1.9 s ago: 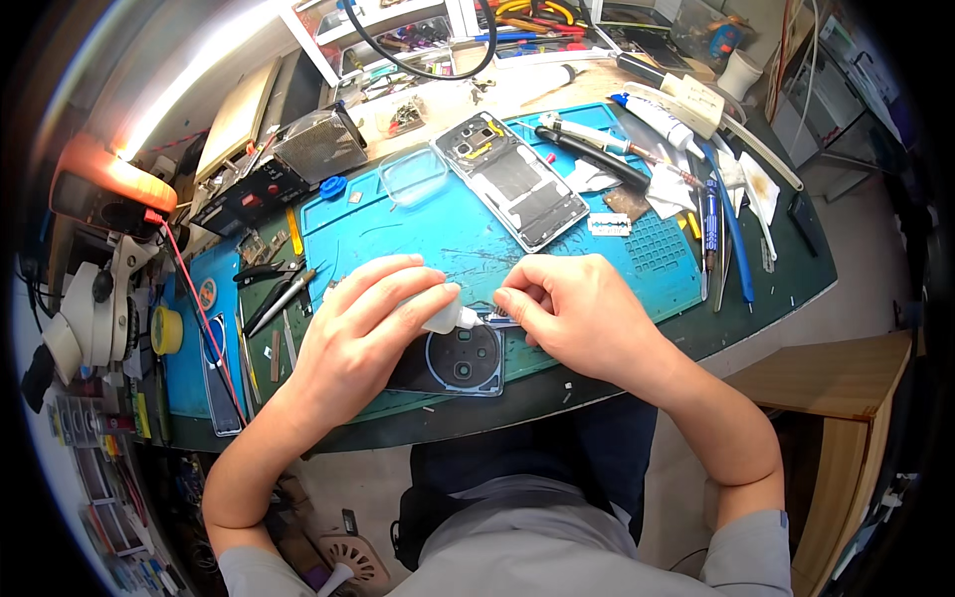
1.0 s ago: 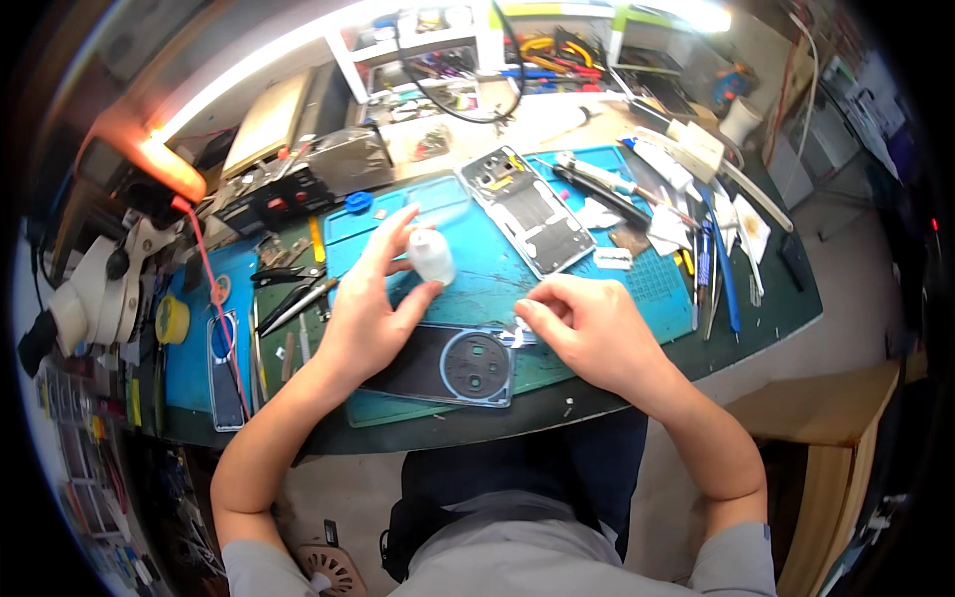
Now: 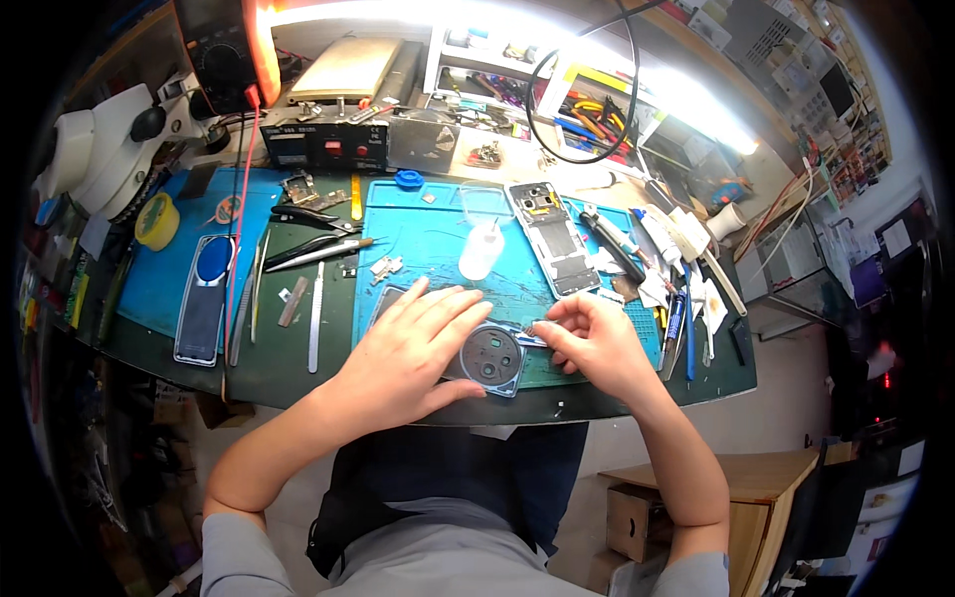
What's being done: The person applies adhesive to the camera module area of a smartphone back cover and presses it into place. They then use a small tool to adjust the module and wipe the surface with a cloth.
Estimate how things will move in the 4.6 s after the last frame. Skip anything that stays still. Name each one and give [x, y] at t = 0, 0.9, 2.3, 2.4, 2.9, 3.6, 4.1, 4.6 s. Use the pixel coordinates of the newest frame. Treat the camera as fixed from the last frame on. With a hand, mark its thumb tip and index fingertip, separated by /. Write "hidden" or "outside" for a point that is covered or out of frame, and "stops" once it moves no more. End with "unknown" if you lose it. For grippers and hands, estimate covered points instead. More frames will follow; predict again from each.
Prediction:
small translucent squeeze bottle: [480, 251] [480, 251] [480, 251] [480, 251] [480, 251] [480, 251] [477, 247] [484, 336]
thin razor blade pry tool: [531, 336] [536, 335] [525, 345] [526, 348] [523, 367] [520, 380] [526, 361] [529, 361]
right hand: [537, 329]/[546, 325] [527, 347]/[541, 350] [525, 355]/[537, 358] [525, 359]/[536, 366] [523, 365]/[533, 379] [512, 367]/[533, 397] [514, 333]/[536, 376] [525, 305]/[534, 372]

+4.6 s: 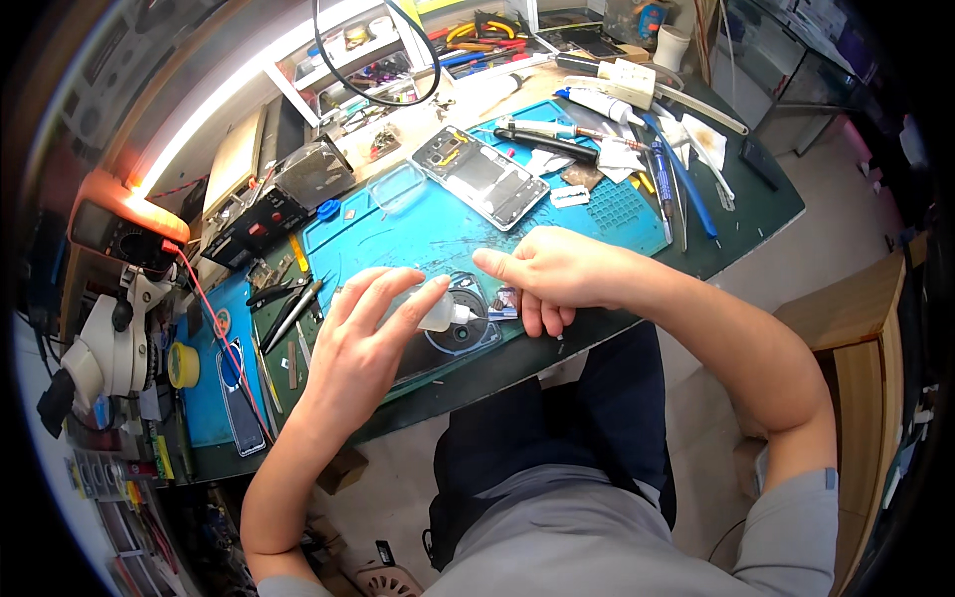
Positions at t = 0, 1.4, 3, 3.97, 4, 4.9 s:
small translucent squeeze bottle: [439, 312] [386, 237] stops
phone back cover with round camera module: [422, 343] [422, 343] [444, 350] [435, 356] stops
thin razor blade pry tool: [503, 310] [502, 318] [510, 314] [512, 323] [513, 322] [515, 330]
left hand: [400, 333]/[439, 284] [434, 372]/[402, 291] [470, 399]/[395, 319] [463, 398]/[365, 333] stops
right hand: [470, 258]/[526, 316] [496, 310]/[528, 325] [507, 299]/[534, 317] [509, 308]/[531, 317] [509, 309]/[531, 317] [510, 320]/[537, 330]

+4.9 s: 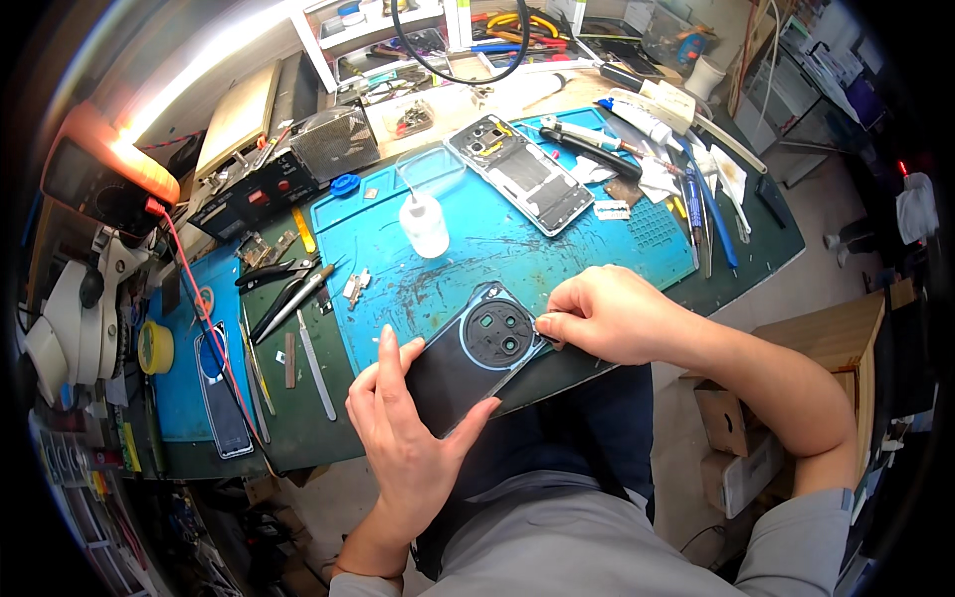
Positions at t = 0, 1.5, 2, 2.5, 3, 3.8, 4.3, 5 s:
small translucent squeeze bottle: [424, 225] [424, 225] [424, 225] [424, 225] [424, 225] [424, 225] [458, 269] [491, 287]
phone back cover with round camera module: [467, 360] [462, 366] [491, 360] [492, 362] [495, 365] stops
thin razor blade pry tool: [545, 339] [544, 318] [551, 282] [534, 292] [539, 300] [540, 295] [533, 292] [530, 294]
left hand: [489, 402]/[384, 332] [455, 460]/[416, 398] [494, 454]/[477, 402] [507, 452]/[509, 381] [525, 435]/[514, 379] [487, 421]/[420, 297] [452, 291]/[470, 232] [454, 305]/[493, 264]
right hand: [543, 328]/[564, 340] [531, 310]/[571, 324] [557, 277]/[583, 278] [532, 287]/[560, 283] [538, 292]/[559, 292] [526, 278]/[566, 295] [531, 262]/[568, 303] [534, 263]/[557, 297]

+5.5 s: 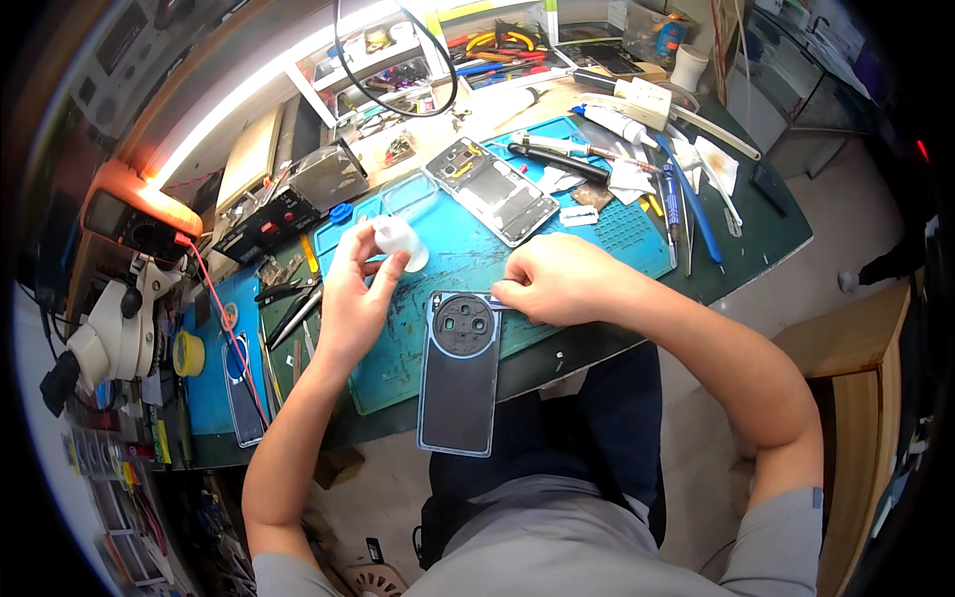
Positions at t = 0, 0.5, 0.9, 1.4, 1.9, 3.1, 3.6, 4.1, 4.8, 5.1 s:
phone back cover with round camera module: [460, 373] [464, 377] [473, 378] [476, 379] [476, 380] [486, 383] [495, 382] [502, 382] [508, 378] [501, 368]
thin razor blade pry tool: [498, 303] [500, 310] [505, 310] [505, 310] [508, 313] [510, 313] [513, 320] [518, 327] [523, 331] [516, 320]
left hand: [402, 255]/[386, 225] [477, 473]/[481, 395] [482, 469]/[483, 399] [487, 465]/[484, 397] [487, 464]/[484, 395] [519, 462]/[501, 394] [531, 457]/[509, 390] [543, 457]/[516, 390] [566, 447]/[526, 383] [468, 402]/[388, 318]
right hand: [495, 291]/[531, 301] [504, 304]/[524, 305] [503, 299]/[518, 299] [501, 303]/[521, 303] [504, 308]/[526, 309] [508, 310]/[530, 311] [514, 318]/[529, 318] [517, 323]/[534, 325] [511, 325]/[538, 327] [497, 315]/[542, 330]

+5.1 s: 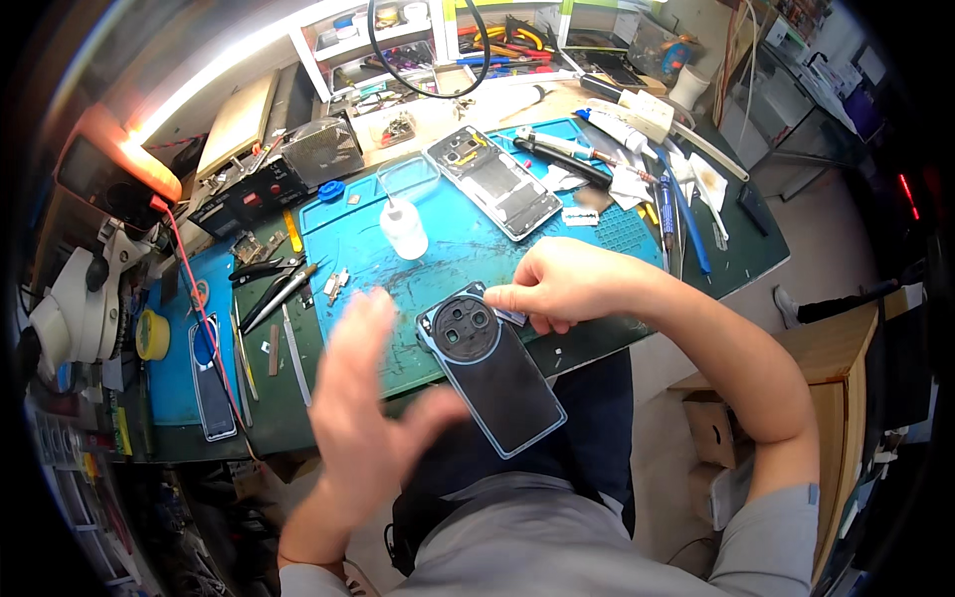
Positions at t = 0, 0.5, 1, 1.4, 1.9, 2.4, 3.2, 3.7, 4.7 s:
small translucent squeeze bottle: [403, 228] [391, 241] [436, 296] [438, 292] [435, 283] [392, 235] stops
phone back cover with round camera module: [492, 370] [492, 370] [492, 370] [492, 370] [492, 370] [492, 370] [487, 350] stops
thin razor blade pry tool: [510, 315] [493, 300] [491, 299] [492, 301] [492, 299] [492, 304] [483, 297] hidden hidden
left hand: [465, 399]/[389, 305] [402, 267]/[390, 215] [408, 312]/[442, 270] [405, 308]/[442, 265] [407, 298]/[437, 251] [391, 267]/[347, 190] [480, 411]/[495, 367] [480, 404]/[497, 366] [480, 400]/[496, 366]
right hand: [493, 309]/[536, 327] [491, 291]/[508, 302] [490, 286]/[509, 306] [493, 285]/[510, 308] [494, 285]/[511, 307] [490, 297]/[505, 303] [483, 288]/[503, 285] [476, 287]/[490, 283] [484, 300]/[505, 294]

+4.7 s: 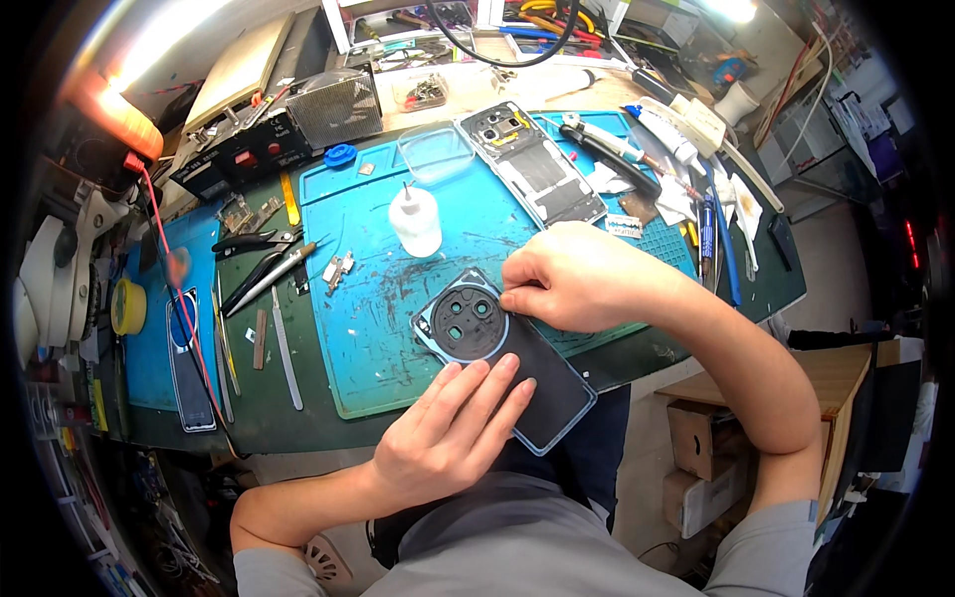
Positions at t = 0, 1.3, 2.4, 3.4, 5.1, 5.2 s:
phone back cover with round camera module: [504, 358] [502, 338] [518, 339] [517, 338] [479, 336] [479, 336]
left hand: [493, 413]/[515, 379] [557, 395]/[540, 354] [451, 381]/[440, 267] [456, 381]/[437, 257] [370, 377]/[360, 332] [351, 387]/[338, 345]
right hand: [510, 304]/[531, 297] [509, 301]/[529, 296] [504, 299]/[531, 294] [511, 306]/[524, 301] [746, 296]/[750, 282] [743, 288]/[745, 276]

